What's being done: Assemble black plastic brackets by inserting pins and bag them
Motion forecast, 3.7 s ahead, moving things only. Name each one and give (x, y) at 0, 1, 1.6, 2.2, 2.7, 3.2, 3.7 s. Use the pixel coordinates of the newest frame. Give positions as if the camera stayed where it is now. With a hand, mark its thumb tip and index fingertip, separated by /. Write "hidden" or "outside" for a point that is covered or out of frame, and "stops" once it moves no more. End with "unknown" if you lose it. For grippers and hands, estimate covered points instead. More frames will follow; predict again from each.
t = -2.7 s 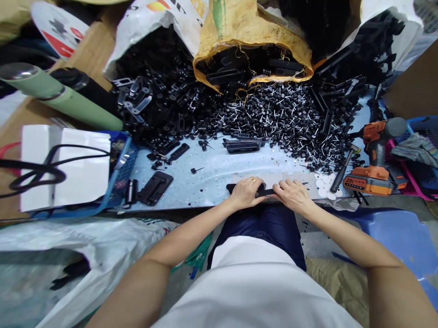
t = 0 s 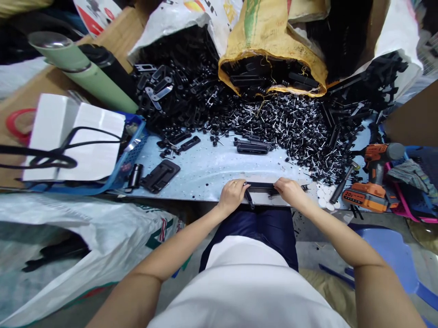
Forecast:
left hand: (249, 184)/(247, 182) (245, 168)/(246, 167) (230, 162)/(231, 160) (205, 158)/(201, 149) (226, 156)/(230, 154) (243, 178)/(247, 180) (252, 195)/(245, 199)
right hand: (277, 186)/(275, 190) (253, 184)/(245, 178) (254, 183)/(248, 176) (251, 183)/(247, 175) (253, 184)/(247, 176) (253, 185)/(247, 175) (255, 187)/(241, 179)

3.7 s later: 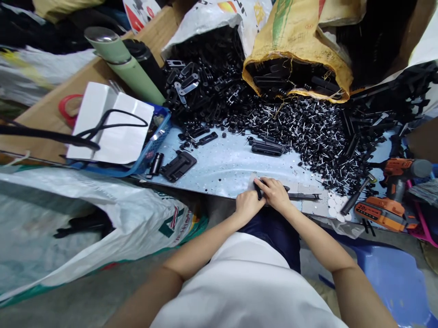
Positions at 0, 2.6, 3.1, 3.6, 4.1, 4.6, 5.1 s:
long black plastic bracket arm: (300, 196) (287, 207) (287, 204) (287, 206) (299, 196) stops
right hand: (265, 189)/(253, 179) (283, 207)/(289, 192) (282, 206)/(290, 194) (284, 209)/(292, 202) (297, 199)/(303, 197) (349, 197)/(355, 191) (347, 197)/(355, 194)

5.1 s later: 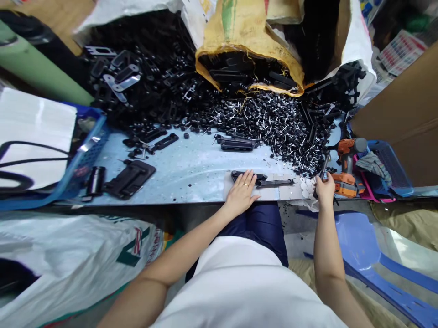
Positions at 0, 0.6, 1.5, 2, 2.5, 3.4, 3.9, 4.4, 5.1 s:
black plastic bracket body: (249, 177) (252, 176) (252, 176) (258, 232) (256, 206) (236, 155) stops
long black plastic bracket arm: (275, 183) (275, 183) (272, 183) (282, 236) (264, 208) hidden hidden hidden hidden
small hammer with black handle: (322, 177) (249, 186) (322, 174) stops
black plastic bracket body: hidden hidden hidden hidden hidden (282, 138) (259, 165) (253, 169) (254, 168)
short black plastic link: hidden hidden hidden hidden hidden hidden hidden (240, 163) (250, 164)
left hand: (258, 195)/(257, 176) (261, 197)/(255, 174) (253, 188)/(255, 174) (263, 209)/(254, 213) (254, 210)/(262, 180) (167, 137)/(170, 133) (173, 139)/(171, 135) (237, 165)/(241, 158) (246, 168)/(250, 156)
right hand: (314, 177)/(320, 173) (263, 199)/(263, 203) (276, 185)/(282, 175) (289, 235)/(284, 217) (256, 172)/(246, 166) (277, 142)/(277, 134) (253, 171)/(252, 163) (252, 162)/(247, 153) (250, 175)/(247, 156)

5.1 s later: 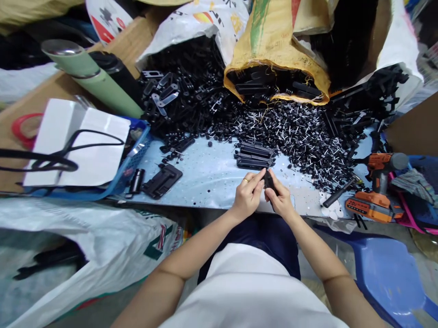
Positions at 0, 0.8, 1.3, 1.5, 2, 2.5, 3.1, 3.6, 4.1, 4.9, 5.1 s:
black plastic bracket body: (269, 184) (268, 195) (263, 195) (265, 197) (260, 198) (255, 194) (262, 198) (262, 198) (259, 203) (257, 193) (257, 193)
short black plastic link: (265, 179) (258, 214) hidden hidden hidden hidden (253, 206) (252, 209) (250, 212) (247, 204) (247, 204)
long black plastic bracket arm: hidden (346, 135) (338, 145) (335, 150) (282, 207) (279, 205) (281, 207) (281, 207) (281, 207) (286, 200) (286, 199)
left hand: (261, 182)/(265, 170) (260, 195)/(266, 191) (261, 198)/(264, 187) (266, 197)/(266, 182) (275, 192)/(274, 183) (274, 214)/(269, 194) (273, 180)/(270, 171) (289, 177)/(294, 175) (240, 198)/(240, 199) (240, 187)/(237, 190) (243, 190)/(242, 188)
right hand: (264, 189)/(263, 169) (352, 136)/(351, 141) (339, 151)/(341, 145) (338, 155)/(335, 151) (281, 211)/(279, 204) (277, 210)/(282, 206) (280, 188)/(281, 182) (282, 178)/(281, 179) (282, 190)/(282, 191) (273, 193)/(272, 194) (273, 195)/(269, 195)

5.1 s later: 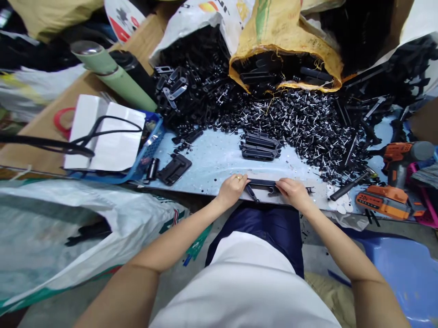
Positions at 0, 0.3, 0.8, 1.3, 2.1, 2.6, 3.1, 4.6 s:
black plastic bracket body: (261, 183) (265, 184) (277, 249) (264, 177) (261, 165) (256, 167) stops
long black plastic bracket arm: (291, 190) (284, 192) (297, 251) (266, 182) hidden hidden hidden hidden
black plastic bracket body: hidden hidden hidden hidden (345, 104) (349, 133) (294, 178) (284, 197)
left hand: (248, 179)/(247, 178) (260, 193)/(263, 182) (262, 226)/(271, 234) (262, 186)/(268, 173) (257, 167)/(257, 151) (309, 133)/(311, 121) (338, 123)/(332, 122) unknown
right hand: (277, 186)/(274, 185) (279, 195)/(279, 183) (305, 245)/(285, 238) (288, 155)/(291, 151) (338, 115)/(343, 111) (348, 124)/(339, 131) (285, 182)/(293, 176) (278, 200)/(277, 180)

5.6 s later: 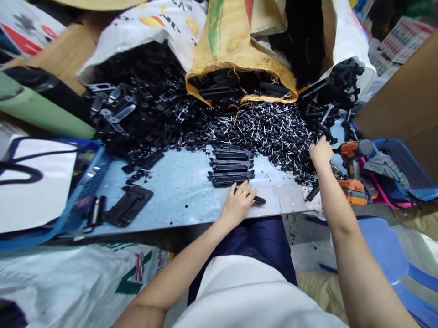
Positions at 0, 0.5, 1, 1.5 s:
black plastic bracket body: (252, 197) (244, 198) (244, 197) (235, 204)
long black plastic bracket arm: hidden (271, 179) (281, 181) (263, 207)
left hand: (250, 200)/(255, 192) (252, 177)/(250, 168) (255, 203)/(259, 191) (259, 216)/(253, 198)
right hand: (309, 144)/(315, 142) (269, 186)/(273, 168) (276, 191)/(278, 187) (263, 210)/(267, 205)

